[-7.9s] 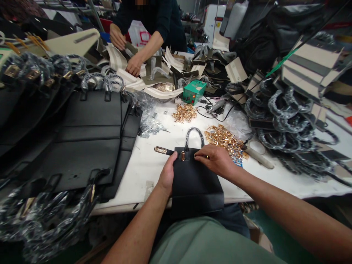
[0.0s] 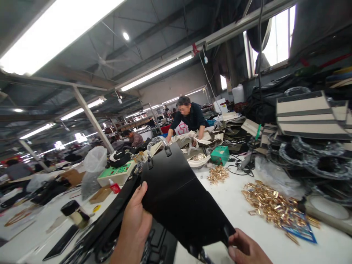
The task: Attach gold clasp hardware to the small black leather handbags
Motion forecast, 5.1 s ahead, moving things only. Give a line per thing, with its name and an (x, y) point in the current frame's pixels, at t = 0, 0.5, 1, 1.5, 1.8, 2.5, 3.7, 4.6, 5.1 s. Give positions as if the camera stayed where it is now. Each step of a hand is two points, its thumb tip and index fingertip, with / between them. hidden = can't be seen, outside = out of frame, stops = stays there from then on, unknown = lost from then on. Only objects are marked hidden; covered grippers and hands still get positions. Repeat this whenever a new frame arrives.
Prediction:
small black leather handbag: (181, 202) outside outside outside (244, 259) (240, 254) (237, 249) (231, 258) (228, 259)
left hand: (149, 183)/(150, 176) outside outside (229, 232)/(225, 226) (221, 223)/(219, 220) (213, 225)/(216, 224) (208, 218)/(210, 216) (204, 220)/(209, 221) (205, 222)/(209, 222)

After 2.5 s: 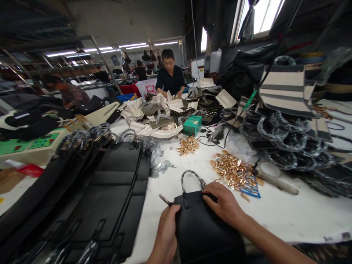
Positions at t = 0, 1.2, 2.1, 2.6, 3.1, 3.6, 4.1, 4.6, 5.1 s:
small black leather handbag: (206, 229) (203, 224) (199, 239) (196, 243) (197, 242) (195, 244) (201, 240) (209, 233) (211, 228)
left hand: (181, 206)/(183, 201) (175, 198)/(177, 195) (171, 205)/(177, 202) (172, 207)/(177, 205) (173, 208)/(178, 204) (174, 209)/(180, 206) (175, 207)/(179, 203) (184, 204)/(184, 203) (186, 200)/(187, 198)
right hand: (206, 197)/(203, 195) (220, 164)/(219, 164) (184, 208)/(182, 199) (183, 209)/(179, 204) (183, 211)/(182, 207) (182, 210)/(181, 210) (183, 213)/(181, 210) (202, 201)/(201, 200) (219, 180)/(217, 181)

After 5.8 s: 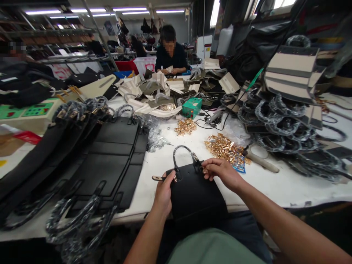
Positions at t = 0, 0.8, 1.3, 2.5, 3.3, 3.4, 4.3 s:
gold strap loop clasp: (175, 177) (176, 180) (176, 178) (178, 180) (179, 181) (179, 181) (178, 184)
gold strap loop clasp: (205, 171) (199, 160) (197, 159) (206, 170) (203, 170) (203, 170) (204, 172)
right hand: (207, 167)/(202, 167) (201, 160)/(199, 160) (199, 160)/(198, 160) (209, 170)/(210, 173) (204, 170)/(208, 175) (204, 170)/(208, 175) (205, 174)/(203, 173)

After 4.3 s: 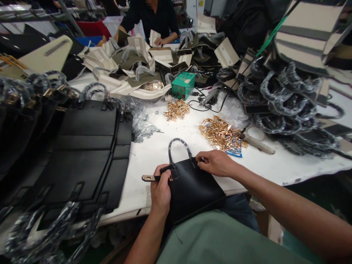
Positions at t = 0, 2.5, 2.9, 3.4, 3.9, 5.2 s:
small black leather handbag: (193, 189) (190, 183) (200, 196) (188, 187) (180, 172) (187, 186)
gold strap loop clasp: (171, 177) (169, 193) (178, 180) (162, 157) (157, 156) hidden
gold strap loop clasp: (199, 161) (201, 170) (214, 168) (193, 149) (188, 148) hidden
left hand: (168, 169)/(169, 168) (166, 182)/(169, 181) (176, 185)/(178, 176) (168, 163)/(165, 158) (151, 153)/(162, 153) (161, 158)/(150, 147)
right hand: (200, 163)/(197, 162) (204, 177)/(197, 161) (213, 175)/(209, 155) (193, 157)/(190, 140) (180, 123)/(181, 116) (169, 142)/(171, 141)

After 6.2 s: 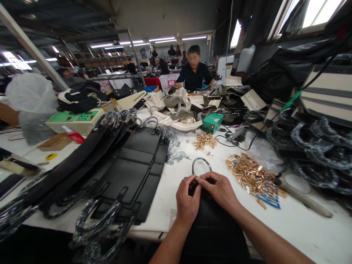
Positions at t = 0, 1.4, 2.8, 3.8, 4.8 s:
gold twist lock clasp: (197, 180) hidden (197, 184) (202, 183) (207, 176)

